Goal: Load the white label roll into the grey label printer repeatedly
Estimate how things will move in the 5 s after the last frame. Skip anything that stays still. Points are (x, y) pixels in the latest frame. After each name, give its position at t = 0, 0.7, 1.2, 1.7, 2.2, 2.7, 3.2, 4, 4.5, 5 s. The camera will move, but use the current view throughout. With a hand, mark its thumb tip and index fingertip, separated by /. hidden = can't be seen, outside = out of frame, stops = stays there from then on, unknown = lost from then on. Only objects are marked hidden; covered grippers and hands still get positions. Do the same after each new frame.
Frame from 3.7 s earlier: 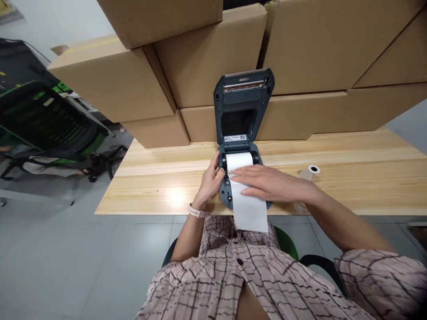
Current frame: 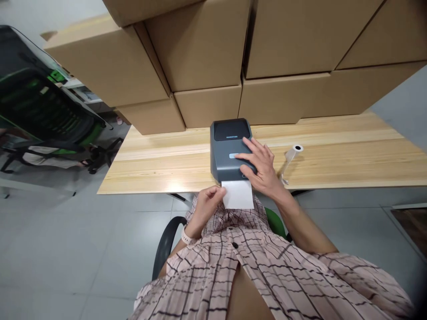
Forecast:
grey label printer: (232, 150) (235, 143) (229, 128) (230, 127) (229, 124) (230, 129) stops
large white label roll: (230, 144) (230, 144) (230, 144) (228, 144) (238, 135) (262, 129) stops
small white label roll: (296, 150) (296, 150) (296, 150) (296, 150) (296, 150) (296, 150) (295, 151) (229, 152) stops
right hand: (241, 164)/(235, 156) (269, 155)/(260, 130) (247, 66)/(254, 52) (224, 140)/(222, 134) (242, 149)/(223, 122) (259, 135)/(255, 117) (292, 157)/(289, 146) (228, 157)/(219, 146) (231, 171)/(223, 165) (226, 175)/(217, 168)

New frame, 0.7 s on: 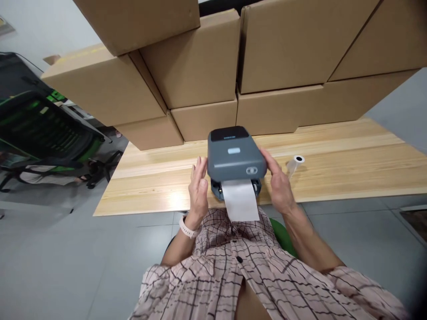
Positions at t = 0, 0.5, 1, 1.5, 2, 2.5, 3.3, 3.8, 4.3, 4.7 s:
grey label printer: (235, 160) (228, 143) (228, 141) (227, 138) (229, 142) stops
large white label roll: (230, 158) (230, 158) (228, 158) (237, 151) (262, 141) stops
small white label roll: (298, 162) (298, 162) (298, 162) (298, 162) (298, 162) (297, 162) (229, 167) stops
left hand: (202, 176)/(204, 156) (216, 152)/(204, 134) (216, 165)/(214, 156) (215, 167)/(217, 158) (214, 167)/(216, 157) (214, 167)/(217, 156) (215, 165)/(214, 155) (217, 164)/(214, 154) (218, 162)/(214, 149) (220, 162)/(215, 149)
right hand: (271, 173)/(259, 145) (242, 84)/(247, 69) (223, 155)/(221, 148) (243, 164)/(221, 137) (258, 147)/(253, 128) (295, 168)/(290, 156) (228, 172)/(219, 160) (233, 187)/(224, 180) (228, 192)/(218, 185) (228, 194)/(218, 188)

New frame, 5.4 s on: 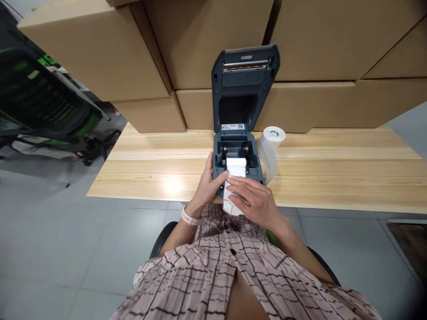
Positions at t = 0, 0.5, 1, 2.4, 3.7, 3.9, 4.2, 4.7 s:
grey label printer: (236, 135) (235, 137) (239, 143) (240, 163) (238, 138) stops
small white label roll: (236, 163) (236, 163) (236, 163) (236, 163) (236, 163) (236, 163) (235, 163) (307, 164)
left hand: (228, 170)/(212, 149) (231, 178)/(214, 158) (238, 185)/(211, 161) (249, 202)/(245, 210) (231, 153)/(217, 130) (229, 155)/(215, 133) (226, 156)/(217, 134) (221, 156)/(210, 131)
right hand: (230, 195)/(224, 191) (286, 79)/(286, 57) (295, 100)/(274, 81) (262, 182)/(243, 170) (278, 79)/(283, 40) (261, 101)/(259, 78) (230, 159)/(228, 161) (313, 157)/(300, 148)

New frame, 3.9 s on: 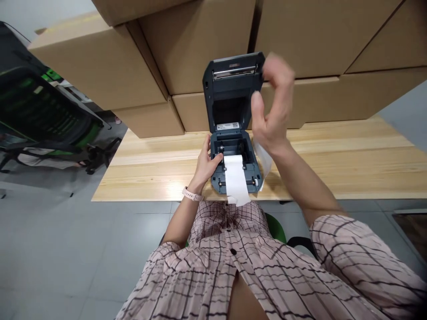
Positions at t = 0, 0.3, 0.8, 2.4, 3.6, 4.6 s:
large white label roll: (266, 136) (266, 136) (266, 136) (278, 122) (228, 150) (230, 151)
small white label roll: (233, 160) (232, 160) (299, 156) hidden (277, 154) (277, 154)
left hand: (226, 153)/(212, 133) (223, 154)/(213, 134) (218, 154)/(207, 131) (218, 153)/(211, 132) (217, 153)/(212, 133) (225, 163)/(210, 146)
right hand: (249, 99)/(246, 78) (226, 156)/(225, 159) (303, 149)/(291, 141) (268, 120)/(265, 112) (228, 172)/(217, 161) (235, 205)/(223, 181)

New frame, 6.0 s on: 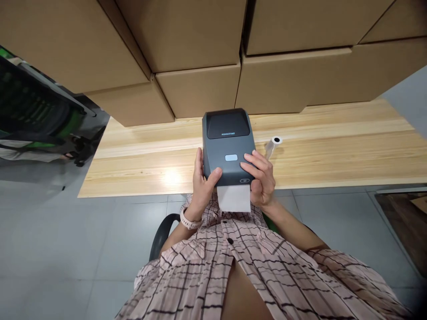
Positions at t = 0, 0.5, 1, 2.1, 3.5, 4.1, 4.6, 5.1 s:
grey label printer: (229, 149) (229, 148) (229, 148) (230, 147) (225, 118) stops
large white label roll: hidden hidden hidden hidden (224, 141) (258, 112) (254, 119) (254, 119)
small white label roll: (275, 142) (275, 142) (275, 142) (275, 142) (275, 142) (275, 142) (275, 142) (279, 164)
left hand: (221, 165)/(201, 144) (222, 196)/(217, 199) (230, 205)/(223, 215) (201, 180)/(201, 154) (208, 151)/(211, 133) (209, 151)/(208, 129) stops
right hand: (253, 182)/(239, 163) (258, 177)/(238, 163) (249, 173)/(229, 159) (263, 175)/(259, 143) (223, 153)/(210, 129) (254, 120)/(250, 96) (277, 138)/(270, 122) (277, 170)/(246, 154)

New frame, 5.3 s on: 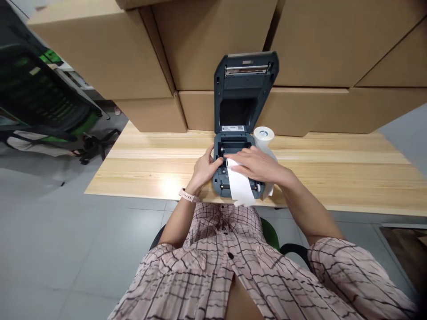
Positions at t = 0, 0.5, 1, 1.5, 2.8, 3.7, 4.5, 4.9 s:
grey label printer: (236, 136) (235, 135) (236, 135) (235, 136) (242, 152) (237, 161) (237, 160) (242, 156)
left hand: (221, 158)/(216, 145) (221, 157)/(216, 144) (223, 157)/(217, 144) (226, 155)/(220, 139) (208, 173)/(199, 152) (236, 213)/(237, 195) (217, 199)/(213, 174) (205, 169)/(211, 142)
right hand: (232, 166)/(223, 158) (231, 170)/(222, 156) (236, 193)/(228, 182) (237, 195)/(227, 182) (303, 118)/(257, 120) (260, 174)/(244, 158) (241, 177)/(234, 172) unknown

